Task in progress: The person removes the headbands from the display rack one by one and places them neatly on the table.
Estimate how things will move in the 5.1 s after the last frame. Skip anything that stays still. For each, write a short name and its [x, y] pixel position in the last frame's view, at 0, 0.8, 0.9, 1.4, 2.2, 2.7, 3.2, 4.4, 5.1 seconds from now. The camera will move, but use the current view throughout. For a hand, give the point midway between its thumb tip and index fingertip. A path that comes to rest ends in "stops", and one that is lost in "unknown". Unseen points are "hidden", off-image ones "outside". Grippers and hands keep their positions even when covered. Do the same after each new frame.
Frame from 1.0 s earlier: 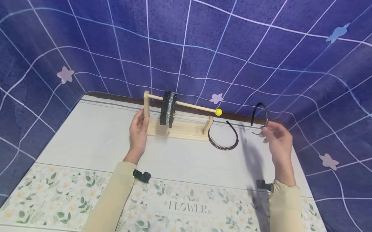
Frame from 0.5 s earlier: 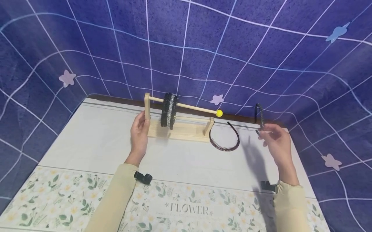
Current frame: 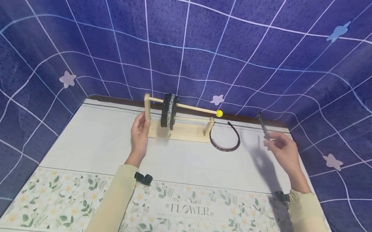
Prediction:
gray toothed headband: [263, 126] [261, 139] [261, 139] [258, 141] [255, 143] stops
right hand: [262, 139] [265, 151] [265, 151] [262, 152] [259, 154] [258, 154] [258, 155] [251, 146] [230, 144]

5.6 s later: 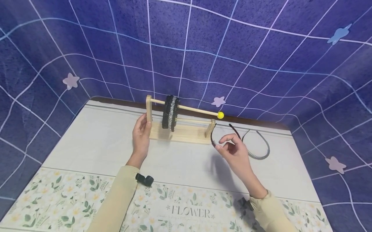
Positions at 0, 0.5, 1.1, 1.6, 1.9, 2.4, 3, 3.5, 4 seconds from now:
black toothed headband: [177, 113] [177, 113] [177, 113] [177, 113] [177, 113] [177, 113] [177, 112] [180, 111] [185, 109]
right hand: [215, 145] [201, 143] [190, 138] [181, 133] [176, 130] [170, 124] [169, 122] [174, 122] [180, 119]

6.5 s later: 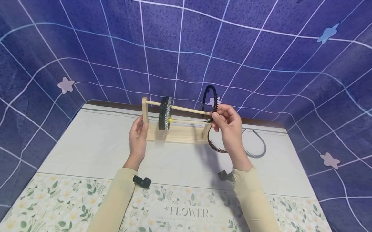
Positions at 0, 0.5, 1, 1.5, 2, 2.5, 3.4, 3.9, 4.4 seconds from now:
black toothed headband: [210, 102] [218, 102] [223, 105] [228, 111] [236, 115] [244, 121] [252, 136] [259, 140] [266, 146]
right hand: [210, 112] [217, 111] [222, 114] [227, 120] [234, 125] [246, 132] [255, 148] [262, 153] [270, 160]

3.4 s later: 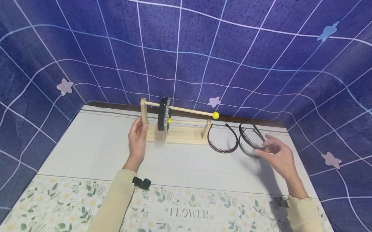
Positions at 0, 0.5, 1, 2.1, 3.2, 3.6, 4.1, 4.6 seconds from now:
black toothed headband: [252, 136] [259, 140] [266, 146] [282, 150] stops
right hand: [255, 148] [262, 154] [270, 160] [286, 165] [283, 166] [283, 164] [284, 164] [282, 155]

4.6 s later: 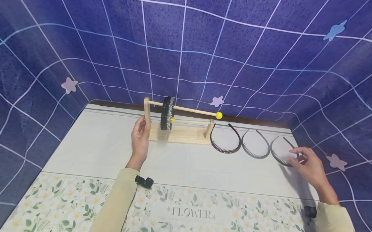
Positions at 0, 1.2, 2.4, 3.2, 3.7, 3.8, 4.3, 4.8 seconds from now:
right hand: [286, 156] [237, 148] [190, 139] [172, 131] [165, 128] [165, 127] [165, 128] [168, 127]

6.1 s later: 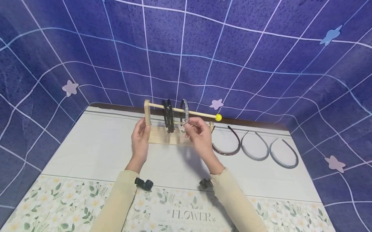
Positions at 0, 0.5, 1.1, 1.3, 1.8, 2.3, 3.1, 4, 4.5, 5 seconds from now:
silver rhinestone headband: [185, 113] [189, 111] [194, 109] [195, 108] [200, 107] [210, 106] [225, 106] [232, 117] [234, 125] [232, 134]
right hand: [182, 124] [187, 123] [190, 120] [192, 120] [196, 119] [206, 118] [221, 118] [228, 129] [234, 137] [238, 148]

